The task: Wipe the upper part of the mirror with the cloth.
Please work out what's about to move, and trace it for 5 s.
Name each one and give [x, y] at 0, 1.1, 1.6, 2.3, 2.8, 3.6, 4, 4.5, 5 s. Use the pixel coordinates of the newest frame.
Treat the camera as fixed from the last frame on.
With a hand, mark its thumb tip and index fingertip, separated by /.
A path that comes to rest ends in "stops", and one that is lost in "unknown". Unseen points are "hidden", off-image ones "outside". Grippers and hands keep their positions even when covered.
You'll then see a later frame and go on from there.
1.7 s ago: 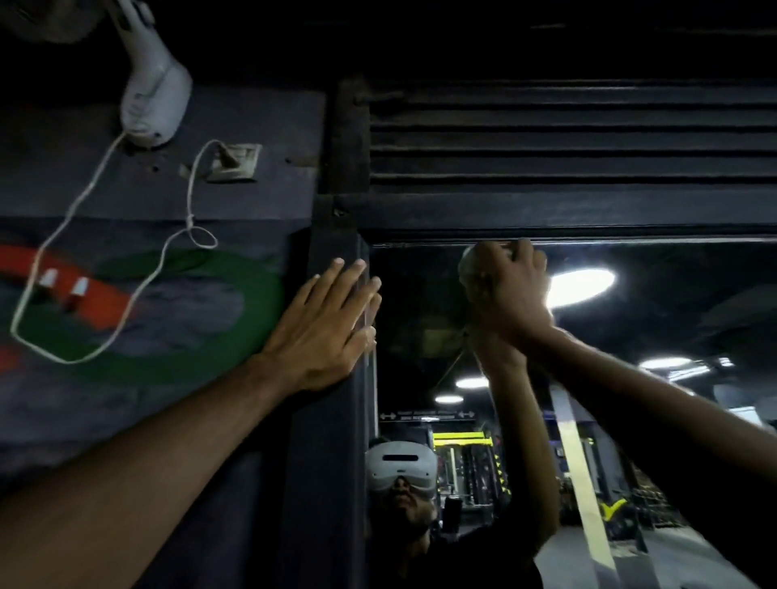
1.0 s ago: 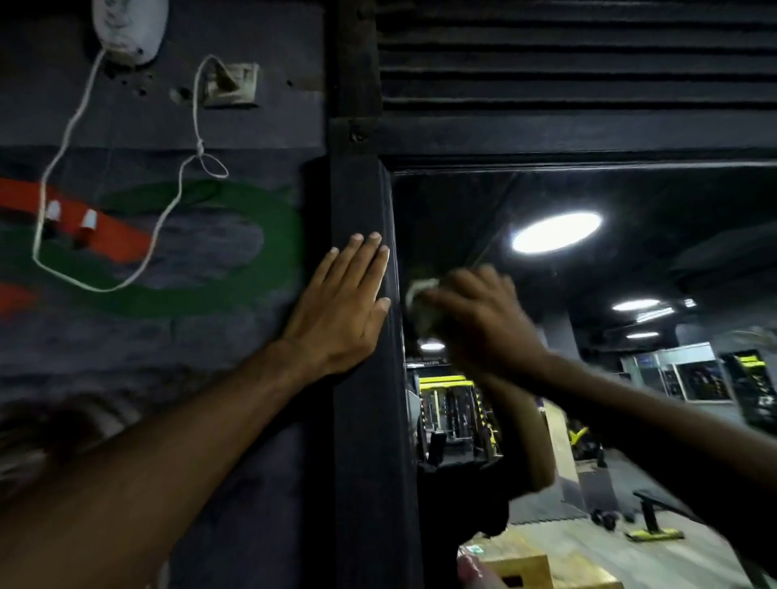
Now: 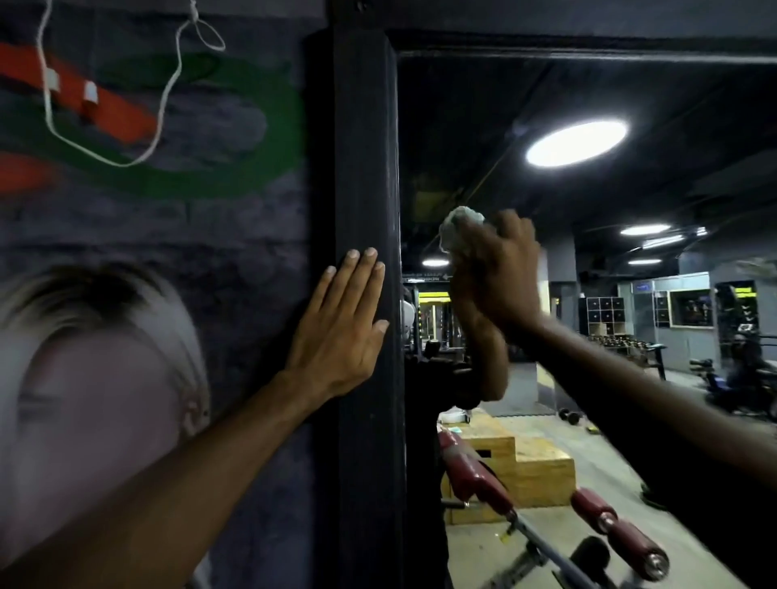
balled-up light green cloth: [461, 228] [465, 319] [483, 274] [533, 346] [578, 294] [627, 265] [653, 249] [640, 291] [592, 311]
left hand: [381, 320]/[372, 263] [406, 335]/[400, 277] [451, 276]/[445, 215] [474, 305]/[468, 242] [520, 301]/[509, 236] [578, 255]/[573, 194] [590, 265]/[586, 210] [555, 325]/[563, 271] [521, 333]/[532, 278]
right hand: [471, 246]/[464, 216] [466, 348]/[460, 318] [493, 299]/[478, 272] [533, 374]/[522, 344] [592, 319]/[575, 288] [636, 281]/[629, 255] [662, 269]/[652, 242] [646, 309]/[638, 291] [595, 337]/[587, 307]

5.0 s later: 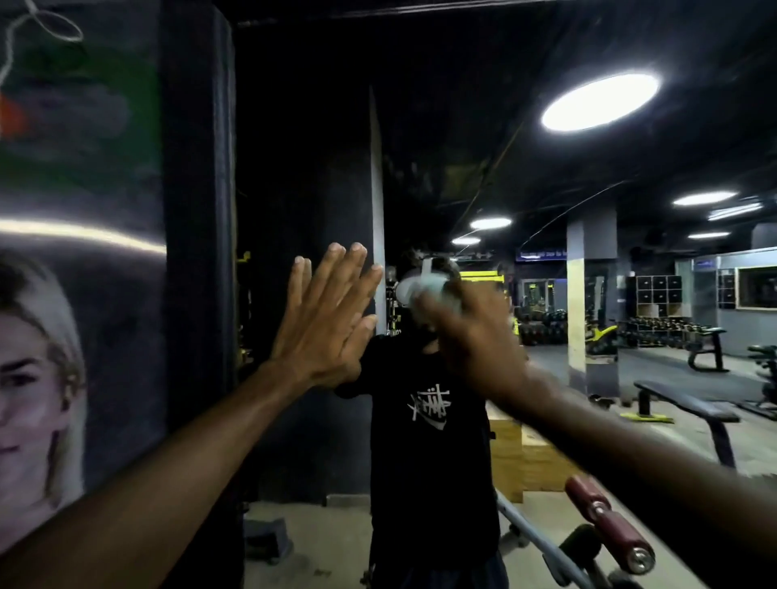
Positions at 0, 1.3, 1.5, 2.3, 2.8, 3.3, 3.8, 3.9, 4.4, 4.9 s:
balled-up light green cloth: [427, 294] [603, 210] [577, 287] [496, 328] [617, 243] [699, 135] [662, 288] [666, 293] [654, 246] [716, 282]
left hand: [366, 316]/[372, 260] [506, 262]/[507, 198] [493, 282]/[491, 224] [421, 300]/[419, 240] [526, 263]/[533, 204] [585, 222]/[585, 161] [577, 258]/[581, 202] [564, 278]/[569, 224] [529, 337]/[528, 282] [624, 263]/[634, 201]
right hand: [430, 322]/[421, 290] [615, 221]/[600, 207] [579, 312]/[570, 283] [498, 364]/[482, 327] [624, 272]/[620, 234] [697, 154]/[693, 126] [668, 315]/[658, 285] [678, 326]/[656, 291] [649, 266]/[651, 242] [721, 320]/[717, 278]

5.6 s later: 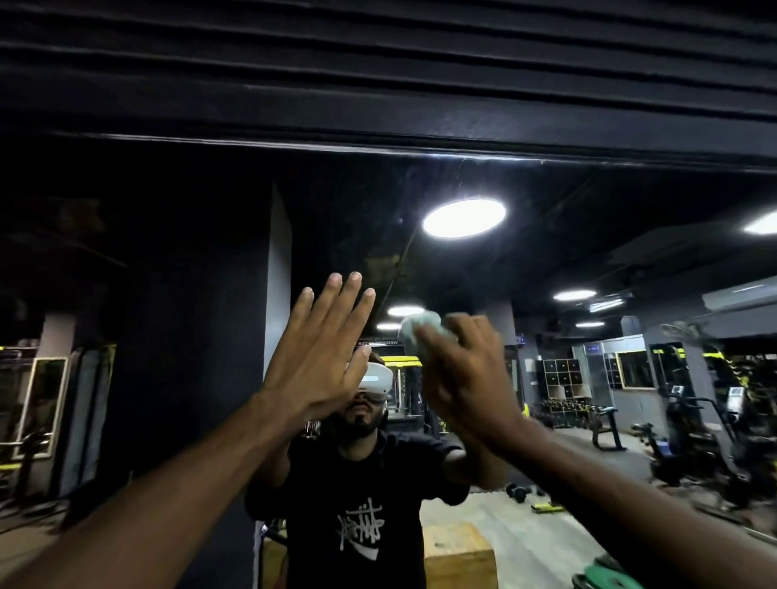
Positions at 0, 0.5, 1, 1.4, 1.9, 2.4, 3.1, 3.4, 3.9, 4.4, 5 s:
balled-up light green cloth: [422, 332] [409, 444] [461, 406] [505, 308] [475, 316] [507, 408] [495, 506] [544, 416] [568, 356] [576, 289] [624, 472]
left hand: [364, 347]/[364, 289] [340, 440]/[341, 376] [362, 457]/[366, 390] [396, 378]/[401, 321] [415, 347]/[415, 287] [429, 363]/[428, 304] [433, 462]/[429, 396] [475, 419]/[467, 355] [521, 337]/[508, 283] [511, 354]/[503, 300] [550, 446]/[543, 382]
right hand: [430, 364]/[419, 329] [417, 468]/[404, 441] [462, 443]/[454, 401] [501, 342]/[499, 298] [480, 339]/[468, 313] [513, 435]/[492, 408] [508, 539]/[489, 516] [551, 447]/[539, 417] [577, 380]/[565, 351] [579, 308]/[573, 281] [642, 484]/[619, 465]

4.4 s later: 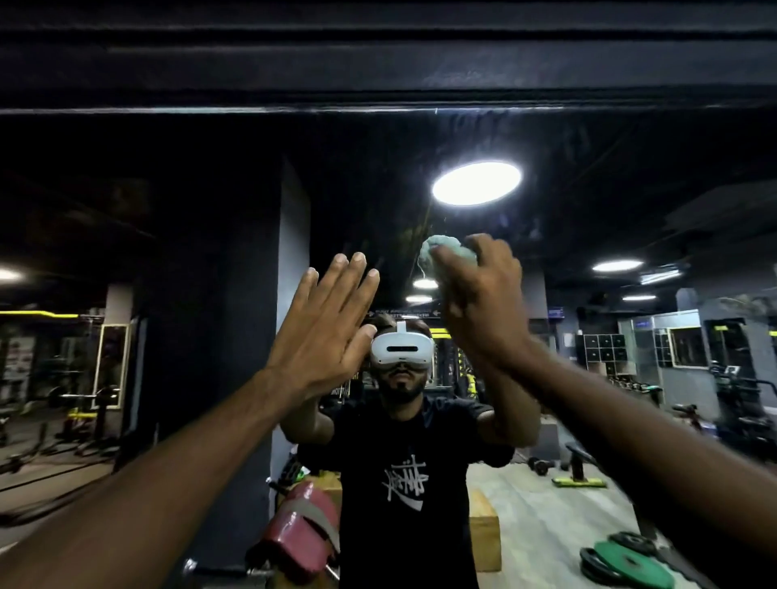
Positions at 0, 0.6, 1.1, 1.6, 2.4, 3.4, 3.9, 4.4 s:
balled-up light green cloth: [444, 256] [468, 450] [536, 372] [540, 296] [541, 283] [639, 344] [663, 375] [687, 357]
left hand: [369, 325]/[366, 269] [401, 420]/[402, 354] [458, 408]/[458, 345] [481, 327]/[475, 264] [489, 310]/[477, 248] [570, 401]/[570, 334] [592, 375]/[585, 308] [611, 352]/[600, 290]
right hand: [448, 276]/[440, 247] [484, 463]/[464, 442] [534, 404]/[531, 365] [546, 326]/[535, 290] [549, 319]/[534, 278] [634, 374]/[634, 331] [671, 403]/[650, 382] [697, 383]/[683, 368]

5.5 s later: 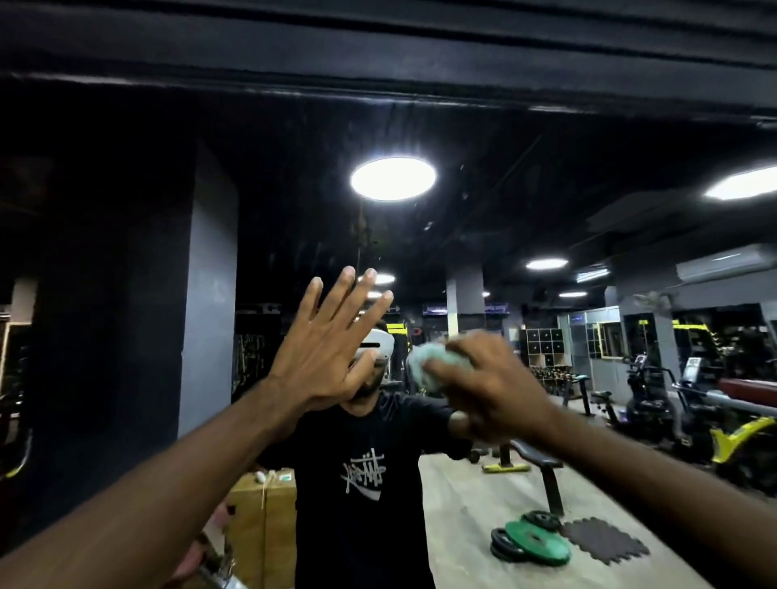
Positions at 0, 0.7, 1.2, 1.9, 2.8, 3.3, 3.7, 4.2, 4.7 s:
balled-up light green cloth: [433, 364] [467, 374] [486, 400] [522, 393] [576, 271] [584, 356] [597, 369] [603, 342] [651, 246]
left hand: [373, 349]/[380, 290] [413, 343]/[411, 285] [416, 395]/[412, 331] [460, 364]/[457, 304] [489, 336]/[478, 278] [512, 405]/[510, 347] [544, 372]/[537, 314] [543, 330]/[538, 271] [563, 321]/[560, 266]
right hand: [439, 386]/[426, 359] [468, 405]/[461, 371] [490, 431]/[479, 396] [529, 415]/[515, 388] [585, 293]/[573, 263] [589, 378]/[583, 346] [598, 391]/[598, 365] [618, 359]/[600, 337] [656, 260]/[644, 235]

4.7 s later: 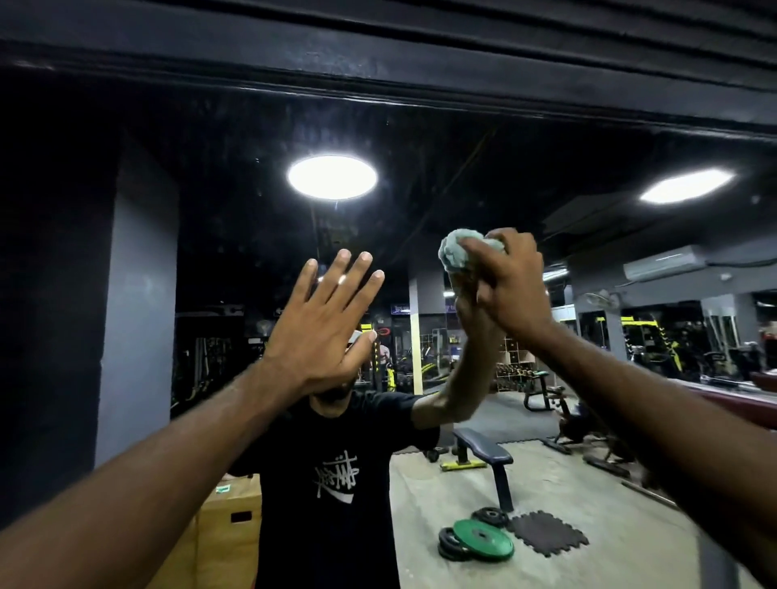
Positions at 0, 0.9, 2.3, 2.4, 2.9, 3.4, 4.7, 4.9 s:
balled-up light green cloth: [465, 250] [478, 357] [541, 280] [565, 253] [534, 373] [550, 433] [630, 319] [629, 307]
left hand: [369, 333]/[372, 272] [404, 419]/[390, 359] [476, 337]/[464, 279] [477, 338]/[470, 285] [462, 425]/[457, 371] [477, 432]/[469, 371] [557, 317]/[547, 262] [569, 329]/[558, 273]
right hand: [468, 266]/[461, 238] [481, 384]/[469, 353] [550, 304]/[539, 268] [567, 276]/[558, 241] [537, 404]/[526, 369] [554, 453]/[538, 432] [635, 340]/[627, 316] [627, 332]/[625, 302]

